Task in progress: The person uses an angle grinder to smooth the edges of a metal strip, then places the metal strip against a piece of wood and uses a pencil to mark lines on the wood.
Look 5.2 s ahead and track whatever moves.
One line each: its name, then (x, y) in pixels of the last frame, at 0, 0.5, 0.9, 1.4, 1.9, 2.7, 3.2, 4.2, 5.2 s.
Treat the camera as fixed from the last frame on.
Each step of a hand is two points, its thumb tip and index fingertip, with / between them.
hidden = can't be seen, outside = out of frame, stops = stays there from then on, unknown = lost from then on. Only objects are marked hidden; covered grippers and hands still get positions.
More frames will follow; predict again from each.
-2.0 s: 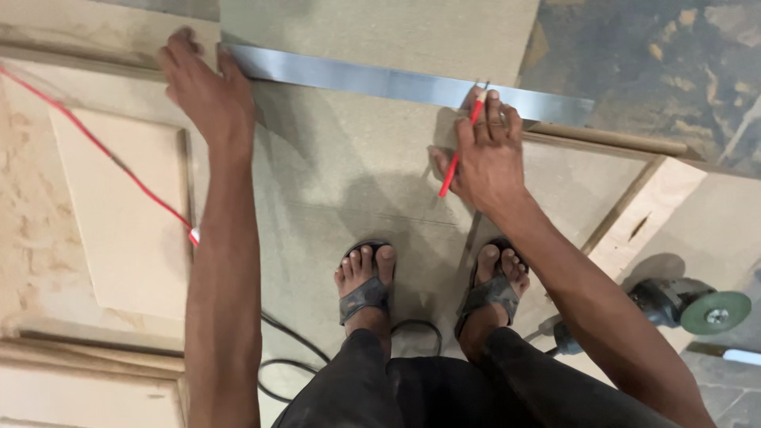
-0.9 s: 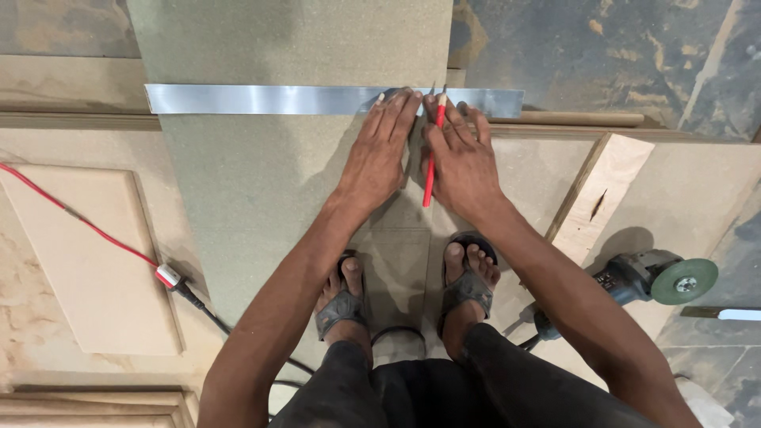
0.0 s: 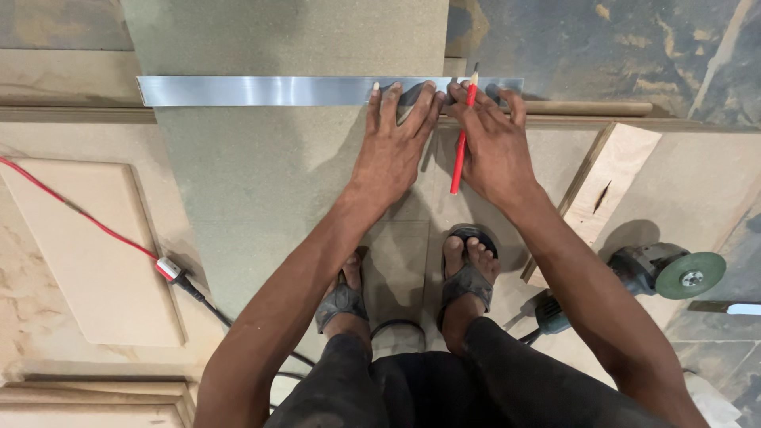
red pencil: (465, 130) (535, 58) (516, 47) (491, 45) (490, 51) (483, 47) (483, 44) stops
left hand: (410, 143)/(435, 94) (409, 141)/(439, 93) (408, 132)/(437, 92) (406, 127)/(443, 89) stops
right hand: (465, 138)/(453, 108) (517, 50)/(503, 38) (505, 54)/(497, 58) (487, 54)/(482, 58) (485, 62)/(484, 66) (483, 53)/(480, 54) (486, 48)/(474, 50) (489, 47)/(474, 49) (478, 54)/(475, 59)

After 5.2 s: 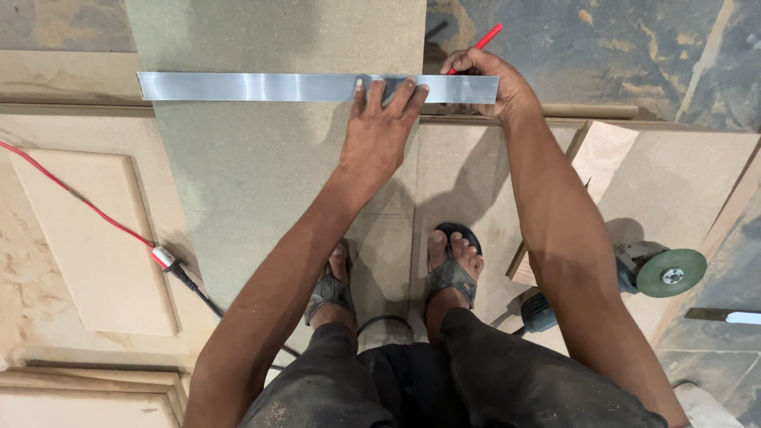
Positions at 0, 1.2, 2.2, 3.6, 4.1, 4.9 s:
long shiny metal strip: (317, 88) (321, 83) (459, 122) (528, 150) (531, 138) (524, 135)
red pencil: (473, 50) (474, 79) (439, 117) stops
left hand: (394, 127)/(420, 88) (398, 121)/(423, 80) (514, 118)/(505, 97) (589, 174)/(572, 152) (589, 160)/(574, 150) (585, 158)/(572, 149)
right hand: (459, 59)/(457, 64) (469, 97)/(459, 69) (444, 215)/(441, 168) (616, 187)/(646, 163) (622, 184)/(647, 161) (621, 186)/(636, 164)

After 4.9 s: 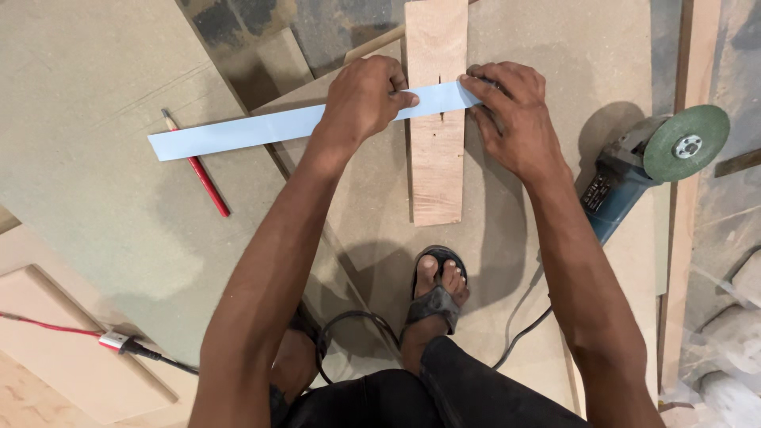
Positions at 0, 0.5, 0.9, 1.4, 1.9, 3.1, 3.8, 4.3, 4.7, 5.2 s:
angle grinder with green disc: (620, 184) (620, 184) (620, 184) (620, 184) (620, 184) (620, 184) (620, 184) (607, 176) (633, 165) (550, 138)
left hand: (415, 103)/(399, 99) (416, 100)/(398, 99) (415, 100)/(400, 99) (414, 101)/(400, 99) (415, 101)/(400, 99) (419, 103)/(398, 97) (420, 101)/(399, 93) (418, 96)/(396, 88) stops
right hand: (473, 112)/(466, 83) (473, 113)/(465, 82) (471, 112)/(464, 83) (471, 111)/(464, 82) (471, 111)/(463, 82) (471, 111)/(463, 83) (483, 116)/(483, 81) (595, 193)/(621, 185) (608, 194)/(639, 161) (546, 156)/(534, 140)

